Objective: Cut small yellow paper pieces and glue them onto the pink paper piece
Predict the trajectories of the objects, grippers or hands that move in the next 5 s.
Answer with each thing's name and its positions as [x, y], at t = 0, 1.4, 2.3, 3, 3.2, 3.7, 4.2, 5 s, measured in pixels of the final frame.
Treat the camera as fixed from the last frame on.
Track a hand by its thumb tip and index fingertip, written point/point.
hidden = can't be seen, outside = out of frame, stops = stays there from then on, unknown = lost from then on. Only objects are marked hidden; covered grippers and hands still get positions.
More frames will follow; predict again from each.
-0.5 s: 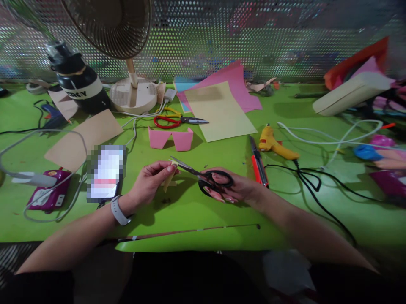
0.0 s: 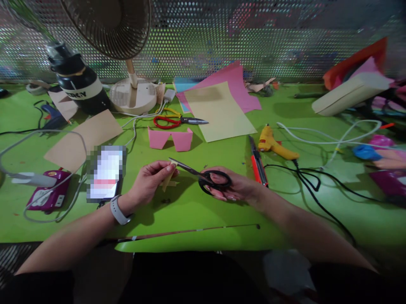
black-handled scissors: [202, 176] [202, 164] stops
small yellow paper strip: [171, 172] [182, 171] [186, 174] [184, 178] [184, 178] [182, 180] [187, 179] [190, 186]
left hand: [175, 167]/[174, 168] [183, 176]/[185, 175] [188, 180]/[187, 181] [186, 180]/[185, 183] [186, 180]/[187, 183] [187, 180]/[188, 182] [190, 185]/[190, 187] [194, 192]/[195, 194]
right hand: [210, 175]/[207, 188] [204, 170]/[211, 167] [194, 189]/[183, 170] [191, 192]/[180, 176] [191, 192]/[181, 176] [191, 191]/[181, 176] [196, 183]/[191, 181] [193, 186]/[198, 193]

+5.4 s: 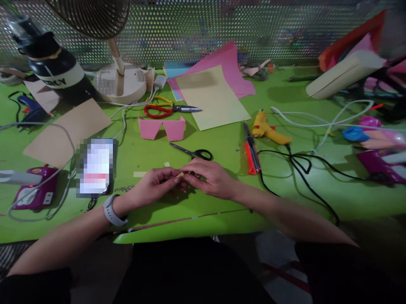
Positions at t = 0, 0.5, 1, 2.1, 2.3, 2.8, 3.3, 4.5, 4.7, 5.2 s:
small yellow paper strip: [181, 175] [181, 175] [179, 175] [180, 176] [180, 176] [181, 176] [181, 174] [181, 176] [165, 155] [164, 153]
left hand: [184, 180]/[186, 184] [182, 179]/[184, 184] [182, 180]/[181, 178] [182, 181]/[184, 171] [183, 181]/[184, 171] [183, 181]/[182, 184] [183, 179]/[180, 183] [181, 176]/[178, 181] [169, 157]/[165, 163] [165, 155]/[163, 160]
right hand: [184, 178]/[180, 176] [185, 179]/[181, 178] [184, 175]/[186, 178] [183, 175]/[184, 180] [183, 175]/[184, 180] [184, 174]/[189, 181] [184, 174]/[185, 179] [189, 170]/[190, 176] [195, 162]/[195, 159] [211, 168]/[212, 162]

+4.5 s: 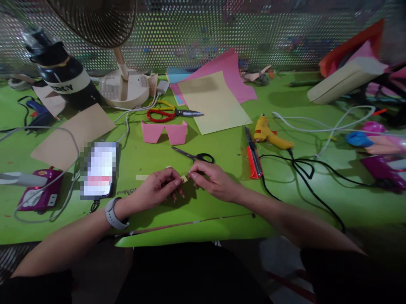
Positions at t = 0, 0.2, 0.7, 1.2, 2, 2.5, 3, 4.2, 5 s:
black-handled scissors: [195, 157] [194, 158] [202, 162] [202, 159] [197, 172] [198, 170] [198, 169] [197, 157] [197, 160]
small yellow paper strip: [183, 179] [168, 158] [167, 156] [166, 155] [161, 153] [163, 154] [166, 157] [169, 164] [172, 162]
left hand: [183, 180]/[180, 184] [171, 161]/[167, 166] [168, 158]/[166, 163] [167, 158]/[166, 162] [162, 154]/[160, 158] [164, 156]/[162, 159] [167, 159]/[167, 163] [168, 166]/[167, 169] [170, 165]/[171, 156]
right hand: [191, 173]/[192, 179] [198, 165]/[197, 162] [213, 171]/[214, 165] [210, 171]/[210, 166] [213, 176]/[201, 185] [212, 169]/[200, 180] [212, 169]/[198, 178] [200, 158]/[200, 168] [201, 168]/[206, 162]

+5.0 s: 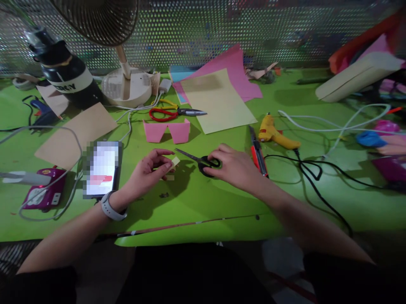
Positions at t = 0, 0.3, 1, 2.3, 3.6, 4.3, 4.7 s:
small yellow paper strip: [174, 162] [180, 169] [175, 179] [178, 172] [181, 171] [172, 161] [166, 154]
left hand: [173, 165]/[173, 156] [179, 172]/[179, 161] [182, 174]/[181, 179] [180, 174]/[182, 173] [183, 175]/[180, 178] [174, 162]/[172, 165] [167, 155]/[166, 157]
right hand: [204, 168]/[208, 162] [202, 167]/[202, 164] [185, 172]/[180, 171] [186, 178]/[176, 170] [192, 167]/[196, 173] [209, 173]/[214, 167] [212, 172]/[212, 166]

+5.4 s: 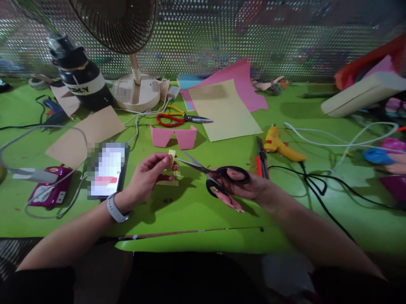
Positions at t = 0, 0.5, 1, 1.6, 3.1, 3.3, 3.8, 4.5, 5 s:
black-handled scissors: [213, 175] [213, 175] [213, 175] [212, 162] [205, 166] stops
small yellow paper strip: [171, 156] [173, 159] [177, 162] [175, 168] [189, 182] [189, 184] [188, 180] [184, 183] [183, 184]
left hand: [172, 159]/[171, 160] [173, 162]/[173, 162] [177, 165]/[176, 166] [178, 169]/[175, 173] [192, 184]/[188, 184] [192, 184]/[189, 187] [191, 181]/[188, 185] [188, 181]/[187, 183] [187, 182]/[187, 181]
right hand: [227, 175]/[211, 187] [227, 174]/[211, 187] [221, 176]/[210, 186] [220, 166]/[215, 177] [195, 183]/[191, 181] [196, 182]/[193, 182] [198, 189]/[187, 174] [196, 195]/[183, 175] [197, 192]/[183, 178]

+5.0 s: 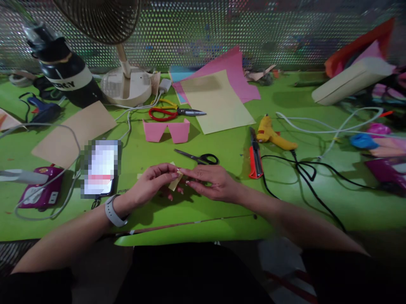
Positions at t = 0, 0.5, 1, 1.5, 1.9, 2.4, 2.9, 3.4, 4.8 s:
black-handled scissors: [198, 158] [198, 158] [198, 158] [198, 158] [198, 158] [200, 160] [203, 159] [207, 170] [201, 167]
small yellow paper strip: [176, 178] [183, 175] [186, 180] [186, 180] [186, 180] [178, 169] [174, 163] [168, 157] [170, 158]
left hand: [180, 175]/[181, 175] [184, 179]/[185, 180] [186, 185]/[188, 188] [185, 185]/[187, 188] [185, 185]/[186, 189] [181, 171]/[177, 174] [175, 162]/[174, 167] [168, 157]/[167, 159] [170, 160]/[170, 163]
right hand: [191, 185]/[176, 172] [191, 177]/[189, 179] [187, 182]/[194, 188] [188, 183]/[191, 184] [189, 183]/[192, 188] [207, 168]/[211, 162] [211, 172]/[211, 165] [220, 173]/[209, 183] [210, 169]/[203, 180]

